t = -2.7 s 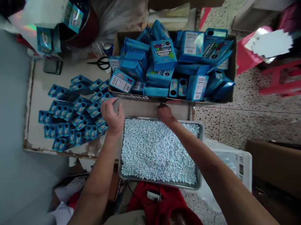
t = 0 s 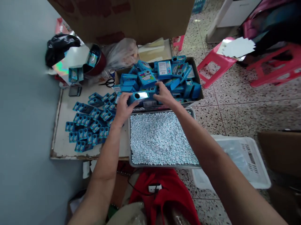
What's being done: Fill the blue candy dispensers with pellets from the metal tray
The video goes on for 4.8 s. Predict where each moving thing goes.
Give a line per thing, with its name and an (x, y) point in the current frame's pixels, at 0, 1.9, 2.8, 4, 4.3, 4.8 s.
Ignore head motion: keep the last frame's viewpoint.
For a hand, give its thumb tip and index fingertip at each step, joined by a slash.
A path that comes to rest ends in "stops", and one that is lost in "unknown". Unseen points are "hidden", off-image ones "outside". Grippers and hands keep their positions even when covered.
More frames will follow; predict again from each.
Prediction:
pair of blue candy dispensers: (141, 96) (147, 155) (158, 130) (161, 136) (158, 132) (154, 134)
left hand: (140, 102)/(137, 98) (147, 160)/(142, 149) (164, 136)/(154, 127) (160, 140)/(157, 129) (159, 138)/(155, 127) (160, 138)/(151, 129)
right hand: (155, 96)/(154, 86) (151, 144)/(153, 151) (172, 123)/(166, 122) (180, 130)/(163, 129) (176, 132)/(165, 136) (169, 140)/(175, 136)

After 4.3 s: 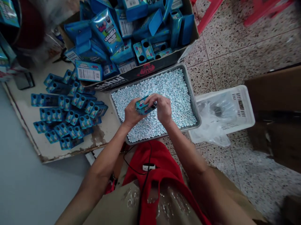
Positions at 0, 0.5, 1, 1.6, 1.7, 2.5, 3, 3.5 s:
pair of blue candy dispensers: (145, 105) (143, 110) (143, 106) (142, 108) (144, 110) (132, 116) (137, 115) (137, 111)
left hand: (148, 112)/(140, 100) (150, 111)/(137, 104) (149, 112)/(140, 99) (144, 115)/(140, 103) (145, 115)/(140, 103) (132, 120)/(127, 108) (135, 122)/(131, 111) (141, 120)/(133, 108)
right hand: (164, 97)/(152, 107) (159, 111)/(165, 105) (173, 97)/(166, 98) (160, 91)/(148, 97) (156, 93)/(144, 100) (138, 101)/(143, 96) (147, 98)/(138, 108) (160, 107)/(159, 105)

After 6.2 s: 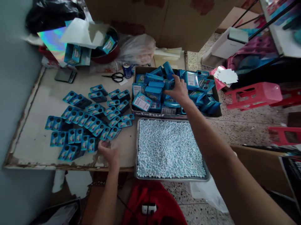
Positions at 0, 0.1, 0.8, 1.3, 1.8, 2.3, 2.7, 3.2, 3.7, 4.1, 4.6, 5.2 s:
blue candy dispenser: (142, 103) (142, 103) (144, 102) (160, 133) (170, 148) (180, 160) (175, 158) (177, 147) (164, 146) (155, 125) (171, 133) (174, 139)
blue candy dispenser: (170, 84) (172, 86) (174, 129) (195, 152) (198, 172) (197, 167) (195, 163) (184, 155) (171, 153) (158, 133) (173, 140) (179, 147)
right hand: (164, 87)/(172, 77) (163, 88)/(175, 76) (162, 138)/(174, 119) (182, 156)/(191, 135) (185, 180)/(194, 157) (186, 175)/(192, 155) (191, 165)/(185, 153) (172, 158)/(187, 145) (161, 160)/(170, 146) (185, 128)/(182, 123) (180, 130)/(175, 127) (202, 136)/(189, 132)

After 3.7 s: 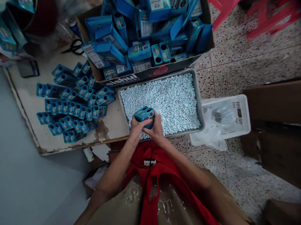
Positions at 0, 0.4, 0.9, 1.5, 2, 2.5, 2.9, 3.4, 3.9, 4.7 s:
blue candy dispenser: (142, 113) (128, 94) (150, 97) (153, 103) (154, 102) (153, 99) (150, 96) (133, 104) (139, 105) (147, 102)
blue candy dispenser: (148, 117) (131, 102) (150, 105) (154, 110) (155, 109) (154, 106) (152, 102) (135, 110) (142, 111) (149, 109)
left hand: (152, 119)/(143, 113) (134, 109)/(130, 95) (152, 111)/(152, 96) (155, 115)/(152, 100) (158, 112)/(154, 97) (156, 111)/(153, 97) (156, 107)/(150, 94) (140, 114)/(132, 102) (139, 114)/(139, 103) (152, 112)/(146, 99)
right hand: (141, 127)/(150, 111) (165, 87)/(163, 83) (159, 91)/(156, 90) (182, 90)/(170, 90) (188, 86)/(172, 90) (187, 86)/(170, 93) (174, 103)/(161, 104) (152, 110)/(155, 101) (166, 97)/(158, 98) (169, 106)/(155, 101)

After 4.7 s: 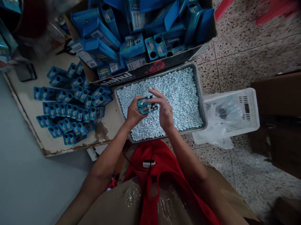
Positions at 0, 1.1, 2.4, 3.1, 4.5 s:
blue candy dispenser: (143, 102) (135, 107) (142, 106) (129, 111) (94, 127)
blue candy dispenser: (146, 109) (138, 113) (143, 114) (132, 117) (103, 127)
pair of blue candy dispensers: (156, 47) (156, 47) (156, 47) (156, 47) (150, 61)
left hand: (149, 112)/(143, 98) (135, 116)/(135, 104) (143, 124)/(138, 104) (130, 122)/(125, 110) (155, 78)/(136, 34)
right hand: (164, 107)/(150, 102) (153, 98)/(148, 107) (159, 104)/(163, 96) (155, 104)/(152, 105) unknown

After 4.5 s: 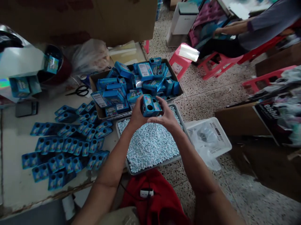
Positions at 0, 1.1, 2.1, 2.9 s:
pair of blue candy dispensers: (151, 106) (151, 129) (131, 135) (149, 129)
left hand: (158, 117)/(145, 95) (150, 134)/(143, 129) (138, 140)/(131, 133) (156, 139)/(145, 127)

